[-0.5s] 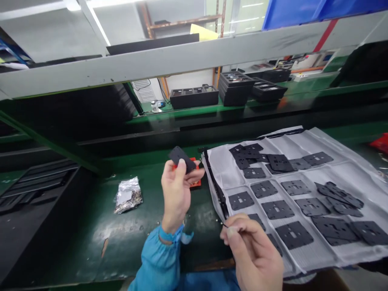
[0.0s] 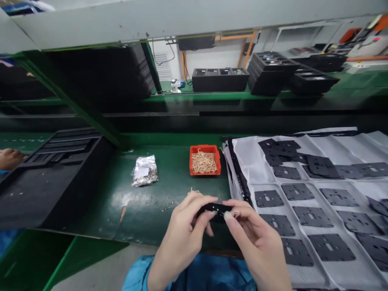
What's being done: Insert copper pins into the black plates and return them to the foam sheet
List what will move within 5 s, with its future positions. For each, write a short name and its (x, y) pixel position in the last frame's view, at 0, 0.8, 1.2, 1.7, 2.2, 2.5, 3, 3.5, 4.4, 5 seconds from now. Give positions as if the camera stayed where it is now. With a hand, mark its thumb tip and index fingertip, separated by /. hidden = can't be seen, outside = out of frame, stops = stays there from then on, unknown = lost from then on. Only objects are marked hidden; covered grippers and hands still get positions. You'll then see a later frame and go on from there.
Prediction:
black plate with cutouts: (215, 211) (208, 215) (209, 217) (210, 218) (215, 221) (216, 224) (219, 236) (220, 236) (213, 240) (214, 244)
left hand: (209, 211)/(219, 206) (209, 217)/(214, 217) (209, 220)/(213, 217) (208, 223)/(214, 220) (200, 210)/(210, 215) (201, 209)/(208, 222) (203, 214)/(205, 228) (203, 210)/(202, 227) (200, 225)/(209, 227) (195, 224)/(203, 228)
right hand: (228, 216)/(229, 221) (219, 218)/(222, 224) (219, 219)/(222, 228) (219, 220)/(222, 227) (226, 221)/(230, 212) (225, 223)/(223, 232) (226, 234)/(222, 247) (225, 234)/(223, 250) (211, 219)/(207, 224) (225, 225)/(216, 221)

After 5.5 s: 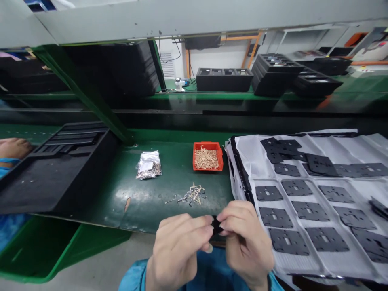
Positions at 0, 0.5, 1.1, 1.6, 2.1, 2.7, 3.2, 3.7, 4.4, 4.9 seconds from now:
black plate with cutouts: (216, 228) (222, 239) (192, 139) (208, 137) stops
black plate with cutouts: (269, 193) (269, 193) (269, 193) (269, 193) (269, 193) (269, 193) (269, 193) (269, 193) (276, 191) (243, 181)
small metal pin: hidden hidden hidden hidden (176, 200) (188, 209) (189, 206) (152, 186) hidden hidden
left hand: (198, 235)/(214, 236) (207, 250)/(219, 250) (189, 140)/(187, 135) (166, 206)/(168, 211) (171, 201)/(177, 206) (187, 195)/(193, 203) (188, 207)/(191, 207) (134, 184)/(148, 151) (275, 197)/(271, 185) (240, 180)/(236, 183)
right hand: (231, 222)/(222, 238) (236, 244)/(228, 249) unknown

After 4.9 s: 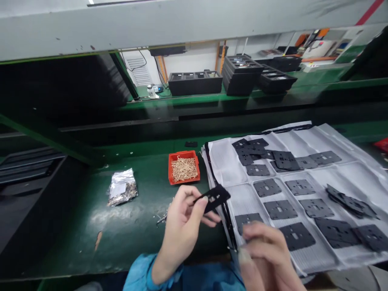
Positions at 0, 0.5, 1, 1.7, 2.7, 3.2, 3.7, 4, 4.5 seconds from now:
black plate with cutouts: (213, 198) (197, 219) (194, 223) (193, 227) (190, 243) (185, 239) (189, 242) (190, 261) outside
left hand: (208, 199)/(205, 202) (192, 223)/(199, 223) (190, 229)/(198, 226) (183, 223)/(190, 229) (180, 223)/(186, 243) (174, 229)/(182, 243) (176, 232)/(184, 250) (179, 250)/(188, 261) (170, 285)/(175, 280)

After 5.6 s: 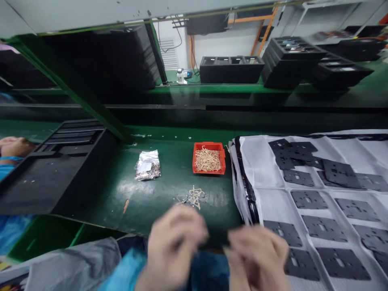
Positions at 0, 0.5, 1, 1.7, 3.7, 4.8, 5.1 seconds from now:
black plate with cutouts: (216, 240) (223, 133) stops
black plate with cutouts: (298, 178) (298, 178) (298, 178) (298, 178) (242, 185) (207, 218) (207, 219)
small metal pin: hidden hidden hidden (184, 209) hidden (223, 218) (223, 218)
left hand: (197, 201)/(198, 220) (186, 151)/(184, 147) (165, 204)/(169, 210) (170, 199)/(175, 199) (256, 180)/(249, 184) (211, 223)/(219, 214) (210, 225)/(217, 213)
right hand: (221, 236)/(228, 225) (214, 232)/(210, 220) (188, 220)/(184, 215) (191, 210)/(187, 215) unknown

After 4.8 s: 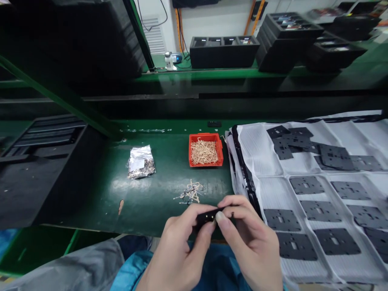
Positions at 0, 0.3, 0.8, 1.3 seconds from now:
black plate with cutouts: (209, 217) (209, 218) (212, 214) (215, 230)
left hand: (213, 222)/(221, 211) (212, 225)/(219, 210) (201, 205)/(210, 211) (207, 208)/(206, 227)
right hand: (220, 215)/(221, 224) (220, 216)/(219, 223) (221, 214)/(226, 208) (233, 223)/(225, 234)

